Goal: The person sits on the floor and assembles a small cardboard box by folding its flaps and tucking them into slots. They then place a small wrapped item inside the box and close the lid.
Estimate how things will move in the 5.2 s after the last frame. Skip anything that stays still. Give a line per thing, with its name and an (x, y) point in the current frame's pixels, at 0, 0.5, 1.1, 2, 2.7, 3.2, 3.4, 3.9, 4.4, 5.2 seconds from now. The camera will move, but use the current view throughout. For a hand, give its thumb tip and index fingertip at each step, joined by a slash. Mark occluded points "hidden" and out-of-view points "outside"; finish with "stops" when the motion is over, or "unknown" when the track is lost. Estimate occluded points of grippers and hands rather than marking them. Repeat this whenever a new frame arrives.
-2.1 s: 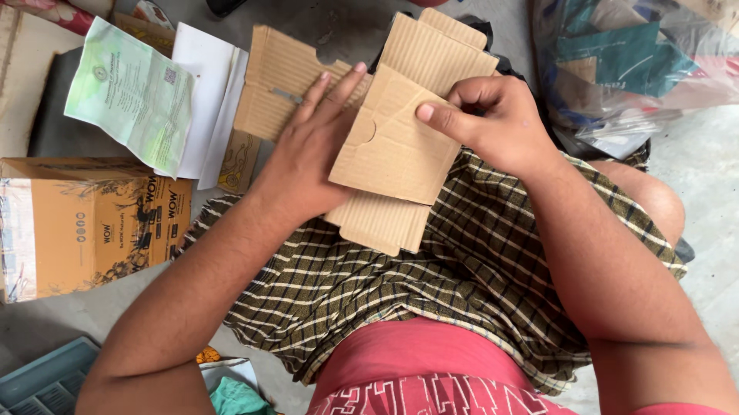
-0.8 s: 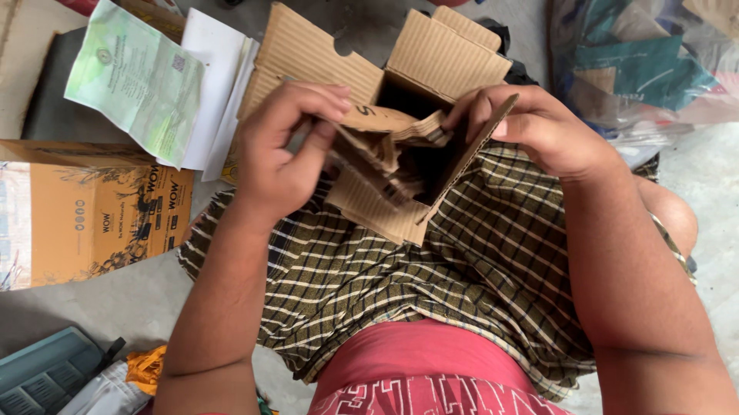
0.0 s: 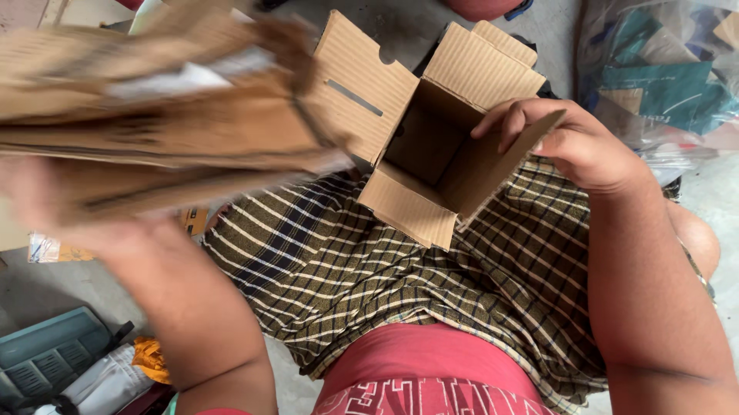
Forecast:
small brown cardboard box: (430, 141) (428, 146) (488, 97) (542, 240) (375, 109) (526, 213) (465, 84) (443, 144) (441, 157) (429, 127)
bundle of brown paper mailers with bubble wrap: (162, 115) (129, 117) (317, 161) (324, 195) (366, 188) (372, 217) (359, 223) (432, 196) (436, 163) hidden
left hand: (46, 162)/(23, 98) outside/(5, 109) (62, 189)/(83, 132) (305, 244)/(300, 166) (212, 328)/(235, 282) (317, 310)/(289, 269) (300, 320)/(285, 270) (423, 219)/(421, 203) (398, 192)/(417, 173) (412, 164)/(415, 113)
right hand: (533, 144)/(510, 149) (532, 152)/(511, 152) (595, 153)/(511, 137) (549, 203)/(512, 150) (551, 193)/(523, 162) (529, 204)/(494, 162) (542, 203)/(512, 165) (532, 204)/(512, 180) (532, 194)/(509, 180) (484, 128)/(493, 143)

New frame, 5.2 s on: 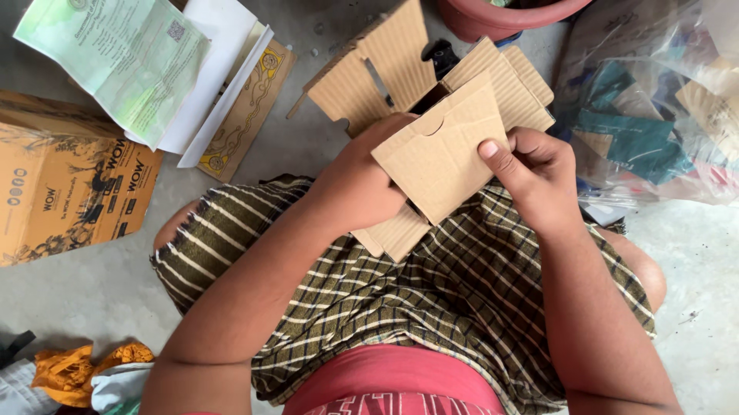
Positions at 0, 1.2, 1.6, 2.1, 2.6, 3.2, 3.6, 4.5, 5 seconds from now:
left hand: (417, 174)/(431, 123) (388, 130)/(392, 106) (422, 143)/(401, 103) (421, 142)/(401, 98) (422, 144)/(410, 93) (422, 147)/(415, 100) (415, 159)/(410, 90) (386, 133)/(400, 116) (389, 141)/(397, 123)
right hand: (488, 148)/(492, 163) (467, 128)/(484, 139) (471, 126)/(491, 144) (473, 125)/(493, 145) (467, 128)/(491, 143) (471, 130)/(493, 144) (470, 127)/(491, 146) (468, 128)/(494, 147) (457, 136)/(488, 122)

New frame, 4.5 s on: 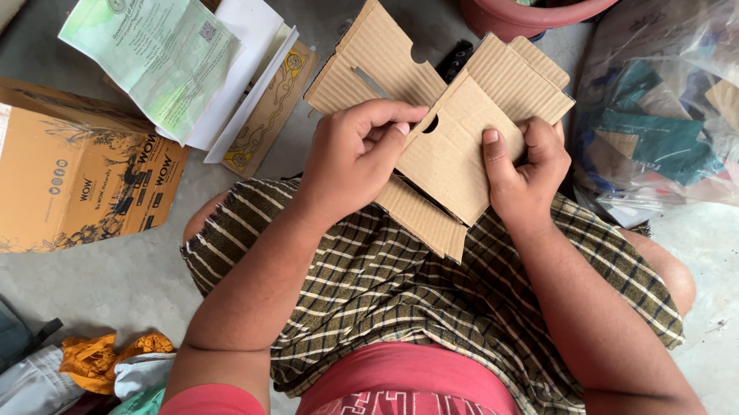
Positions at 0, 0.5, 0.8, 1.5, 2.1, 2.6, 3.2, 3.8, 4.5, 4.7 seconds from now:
left hand: (406, 129)/(420, 112) (408, 137)/(416, 120) (414, 139)/(410, 125) (412, 146)/(413, 128) (407, 145)/(405, 127) (404, 144)/(409, 117) (416, 144)/(407, 116) (407, 128)/(400, 125) (417, 125)/(419, 115) (415, 122)/(410, 103)
right hand: (487, 127)/(513, 146) (476, 134)/(508, 121) (470, 140)/(504, 118) (481, 143)/(505, 110) (466, 143)/(490, 117) (466, 146)/(490, 114) (501, 152)/(501, 119) (501, 154)/(507, 126) (509, 136)/(506, 146) (511, 138)/(506, 148)

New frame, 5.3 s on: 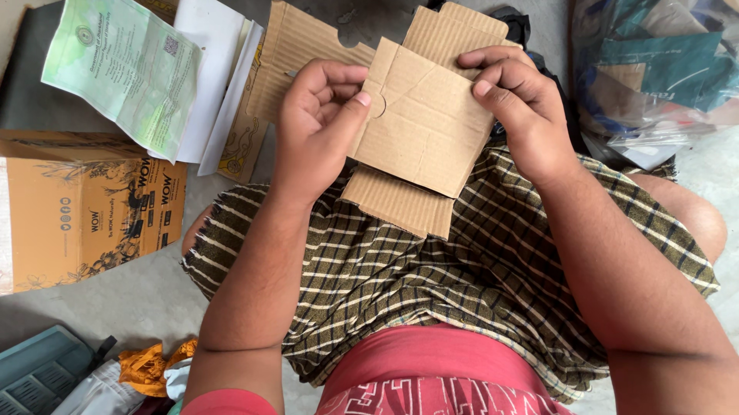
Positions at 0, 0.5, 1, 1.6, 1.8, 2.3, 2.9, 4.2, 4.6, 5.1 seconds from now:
small brown cardboard box: (413, 121) (413, 122) (412, 122) (411, 123) (411, 124) (414, 125) (417, 128) (419, 131) (419, 130) (415, 139)
bundle of brown paper mailers with bubble wrap: hidden hidden hidden hidden hidden hidden hidden (430, 131) (427, 134) (346, 98)
left hand: (365, 98)/(362, 77) (363, 101)/(368, 84) (356, 100)/(371, 87) (359, 89)/(372, 89) (359, 88)/(371, 88) (375, 108)/(364, 92) (356, 107)/(372, 86) (397, 175)/(419, 126) (388, 144)/(415, 133) (302, 73)/(305, 62)
right hand: (479, 90)/(477, 99) (482, 86)/(477, 99) (477, 89)/(475, 99) (474, 90)/(470, 98) (474, 90)/(470, 97) (466, 92)/(467, 100) (467, 92)/(469, 97) (497, 96)/(457, 61) (501, 85)/(489, 97) (495, 106)/(491, 107)

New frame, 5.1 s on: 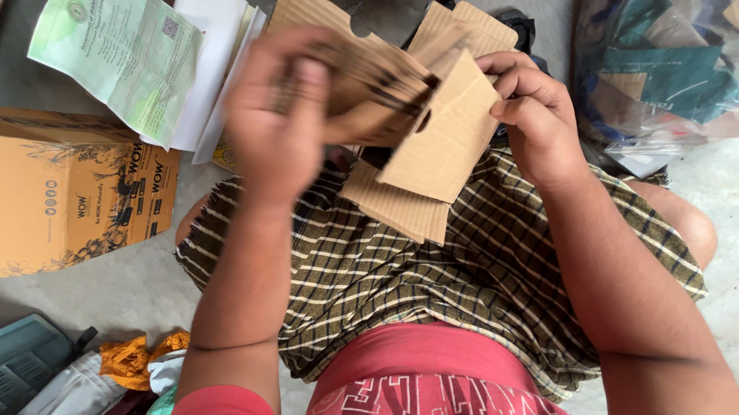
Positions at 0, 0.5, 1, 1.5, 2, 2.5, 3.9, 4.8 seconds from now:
small brown cardboard box: (421, 138) (420, 130) (423, 146) (423, 148) (437, 142) (416, 158) (488, 107) (391, 182)
bundle of brown paper mailers with bubble wrap: (364, 90) (170, 76) (159, 102) (178, 98) (196, 95) (204, 93) (226, 95) (419, 98)
left hand: (321, 61)/(325, 50) outside/(15, 74) outside (40, 117)/(9, 105) (59, 119)/(28, 100) (68, 118)/(31, 103) (105, 106)/(71, 85) (202, 68)/(197, 38)
right hand: (504, 110)/(499, 111) (473, 100)/(503, 119) (449, 110)/(486, 93) (430, 154)/(414, 119) (409, 160)/(425, 153) (465, 130)/(436, 102) (420, 225)/(433, 176) (555, 170)/(544, 87)

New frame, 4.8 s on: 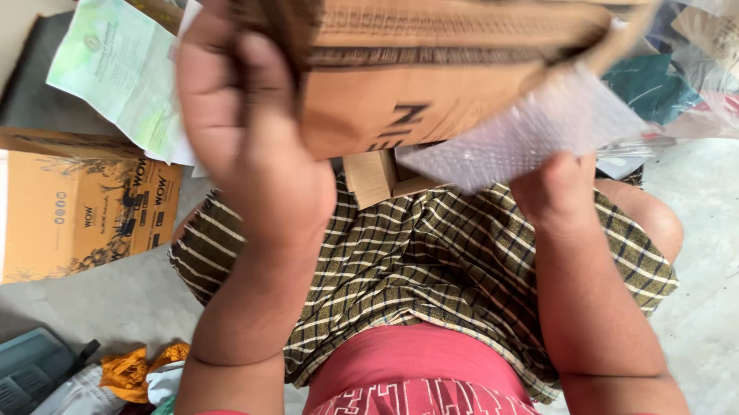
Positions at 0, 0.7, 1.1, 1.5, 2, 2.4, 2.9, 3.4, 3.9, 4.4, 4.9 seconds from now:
small brown cardboard box: (404, 173) (457, 100) (443, 107) (436, 116) (422, 127) (414, 133) (418, 125) (430, 124) (447, 133) (441, 131) (434, 117)
bundle of brown paper mailers with bubble wrap: (445, 81) (441, 109) (443, 121) (447, 132) (424, 141) (424, 141) (424, 141) (424, 141) hidden hidden hidden
left hand: (247, 56)/(242, 30) (404, 146)/(411, 123) (407, 135)/(411, 127) (428, 129)/(422, 100) (337, 66)/(348, 57) (359, 91)/(362, 82) (385, 101)/(366, 69) (395, 115)/(366, 50) (392, 169)/(405, 152) (427, 200)/(420, 105) (421, 176)/(427, 95)
right hand: (559, 154)/(544, 82) (440, 149)/(449, 111) (483, 139)/(483, 91) (582, 118)/(602, 107) (514, 106)/(517, 93) (463, 135)/(478, 106) (436, 151)/(471, 89) (489, 142)/(487, 86) (561, 102)/(534, 86) (549, 95)/(522, 84) (540, 105)/(514, 95)

